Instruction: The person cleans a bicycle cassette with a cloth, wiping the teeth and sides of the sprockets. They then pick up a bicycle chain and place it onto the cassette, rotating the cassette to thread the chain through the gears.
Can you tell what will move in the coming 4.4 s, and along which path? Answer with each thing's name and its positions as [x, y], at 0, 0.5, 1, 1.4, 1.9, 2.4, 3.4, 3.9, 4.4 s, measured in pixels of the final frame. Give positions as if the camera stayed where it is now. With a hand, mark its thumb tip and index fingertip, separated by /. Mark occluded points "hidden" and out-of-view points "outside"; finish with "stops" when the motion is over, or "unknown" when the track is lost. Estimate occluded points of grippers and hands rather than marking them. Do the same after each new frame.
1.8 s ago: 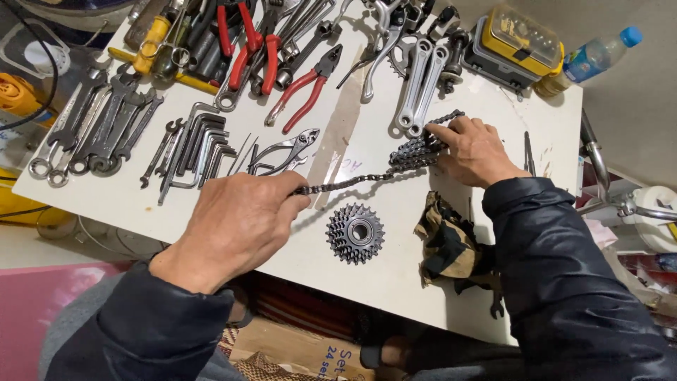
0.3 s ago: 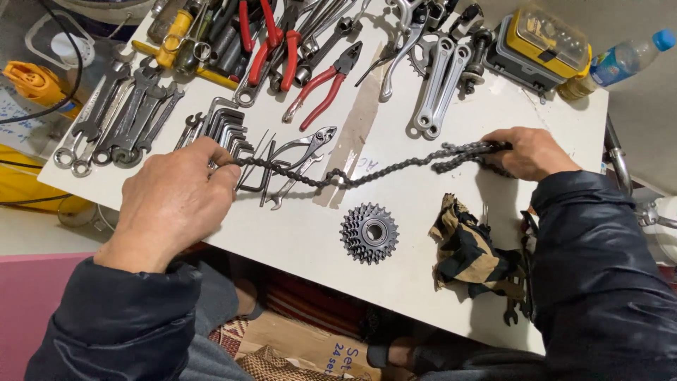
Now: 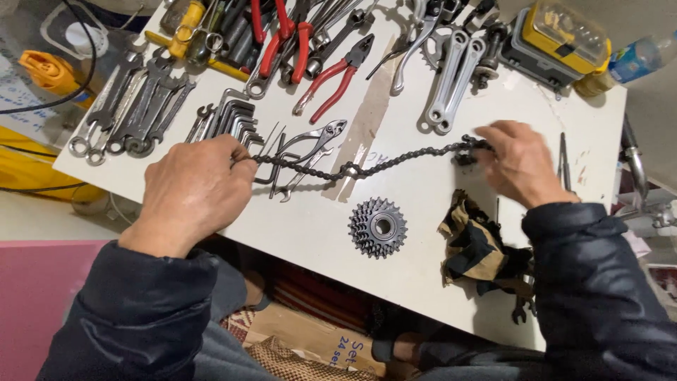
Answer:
bicycle chain: [407, 158] [465, 169] [479, 180] [490, 185] [491, 180] stops
left hand: [242, 163]/[243, 168] [262, 167]/[267, 182] [351, 218]/[350, 218] [377, 220]/[370, 221] [378, 221]/[372, 218] [375, 229]/[374, 213] [363, 229]/[370, 215] [369, 237]/[370, 219] [380, 260]/[372, 225]
right hand: [474, 153]/[475, 131] [367, 189]/[363, 174] [454, 220]/[442, 208] [393, 232]/[387, 212] [399, 215]/[389, 205] [403, 215]/[395, 207] [401, 212]/[393, 204] [406, 213]/[393, 205] [401, 262]/[400, 206]

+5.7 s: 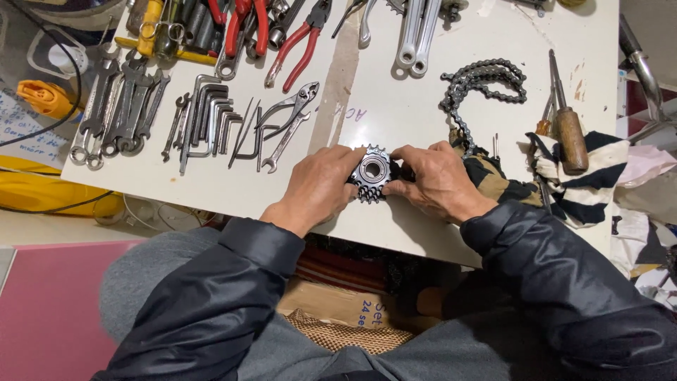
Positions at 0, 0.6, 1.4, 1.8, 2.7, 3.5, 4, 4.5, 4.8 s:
bicycle chain: [457, 95] [455, 96] [455, 93] [456, 92] [463, 98] [467, 106] [467, 107] [469, 110] [470, 114]
bicycle cassette: [371, 173] [372, 175] [378, 175] [382, 174] [384, 175] [388, 176] [393, 180] stops
left hand: [350, 189]/[362, 150] [353, 192]/[366, 149] [371, 191]/[370, 150] [386, 189]/[366, 161] [396, 197]/[370, 164] [404, 190]/[369, 173] [383, 200]/[401, 154] [390, 194]/[399, 161] [392, 192]/[398, 159]
right hand: [382, 189]/[392, 159] [395, 175]/[398, 166] [402, 191]/[396, 162] [407, 194]/[400, 166] [402, 197]/[402, 165] [409, 199]/[404, 183] [409, 207]/[409, 185] [406, 202]/[412, 186] [412, 206]/[412, 185]

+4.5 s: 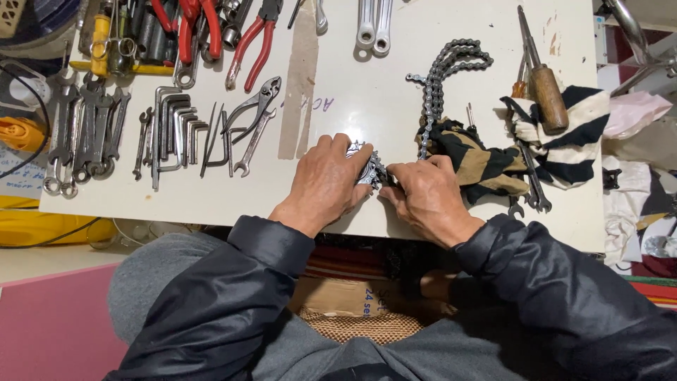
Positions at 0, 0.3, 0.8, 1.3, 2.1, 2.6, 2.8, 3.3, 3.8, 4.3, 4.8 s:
bicycle chain: [434, 87] [434, 90] [436, 93] [437, 93] [437, 100] [437, 101] [437, 102] [436, 104] stops
left hand: [365, 185]/[368, 149] [365, 183]/[368, 148] [361, 196]/[366, 146] [355, 199]/[365, 144] [364, 191]/[360, 141] [365, 187]/[357, 140] [365, 190]/[358, 141] [364, 190]/[362, 137] [363, 190]/[363, 145] [364, 190]/[362, 144] [355, 202]/[361, 141]
right hand: [385, 190]/[389, 173] [390, 193]/[387, 172] [391, 180]/[385, 164] [404, 163]/[397, 151] [387, 180]/[382, 165] [388, 190]/[382, 159] [389, 188]/[381, 160] [389, 192]/[380, 163] [389, 194]/[379, 166] [393, 190]/[380, 164] [388, 187]/[382, 162]

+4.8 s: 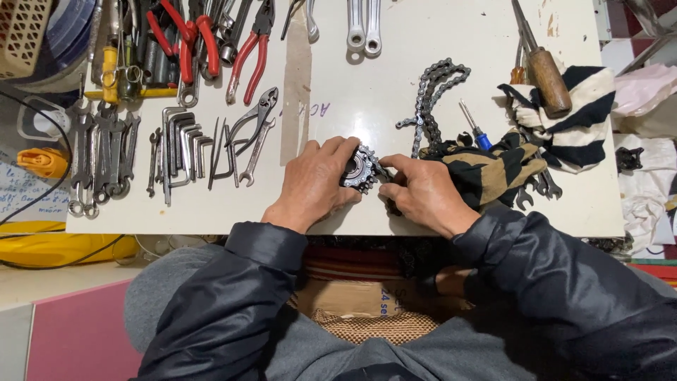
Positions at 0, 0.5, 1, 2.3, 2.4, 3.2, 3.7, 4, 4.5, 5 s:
bicycle chain: [425, 104] [429, 102] [426, 99] [410, 98] [408, 101] [454, 107] [463, 124] stops
bicycle cassette: [358, 169] [356, 165] [353, 163] [338, 171] [336, 176] [324, 157] [314, 136] [310, 131] [305, 127] [306, 126]
left hand: [355, 203]/[356, 143] [357, 196]/[351, 137] [361, 192]/[345, 137] [341, 141]/[323, 142] [345, 141]/[321, 144] [343, 133]/[325, 118] [307, 101]/[298, 92] [296, 96]/[287, 90] [293, 92]/[281, 85] [290, 91]/[278, 84]
right hand: [387, 186]/[380, 162] [384, 174]/[377, 160] [364, 193]/[379, 153] [363, 192]/[367, 154] [361, 194]/[364, 159] [382, 181]/[368, 143] [359, 142]/[344, 116] [345, 147]/[334, 99] [351, 145]/[337, 95] [348, 157]/[337, 101]

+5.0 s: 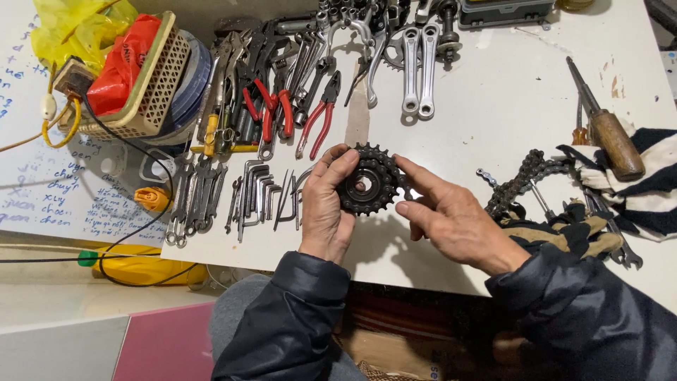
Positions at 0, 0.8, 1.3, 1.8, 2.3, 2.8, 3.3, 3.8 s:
bicycle chain: [513, 186] [520, 192] [527, 189] [524, 187] [528, 189] [532, 191] stops
bicycle cassette: [367, 180] [370, 176] [382, 171] [381, 182] [377, 180] [376, 185] [371, 187] [369, 176]
left hand: [356, 153]/[346, 146] [358, 159]/[349, 143] [369, 158]/[365, 138] [362, 158]/[362, 147] [362, 157]/[358, 148] [359, 158]/[356, 152] [358, 162]/[353, 152] [355, 168]/[353, 140]
right hand: [403, 208]/[395, 160] [410, 195]/[398, 160] [421, 176]/[411, 147] [417, 176]/[410, 144] [420, 174]/[404, 155] [420, 178]/[403, 158] [425, 178]/[405, 164] [410, 183]/[398, 157]

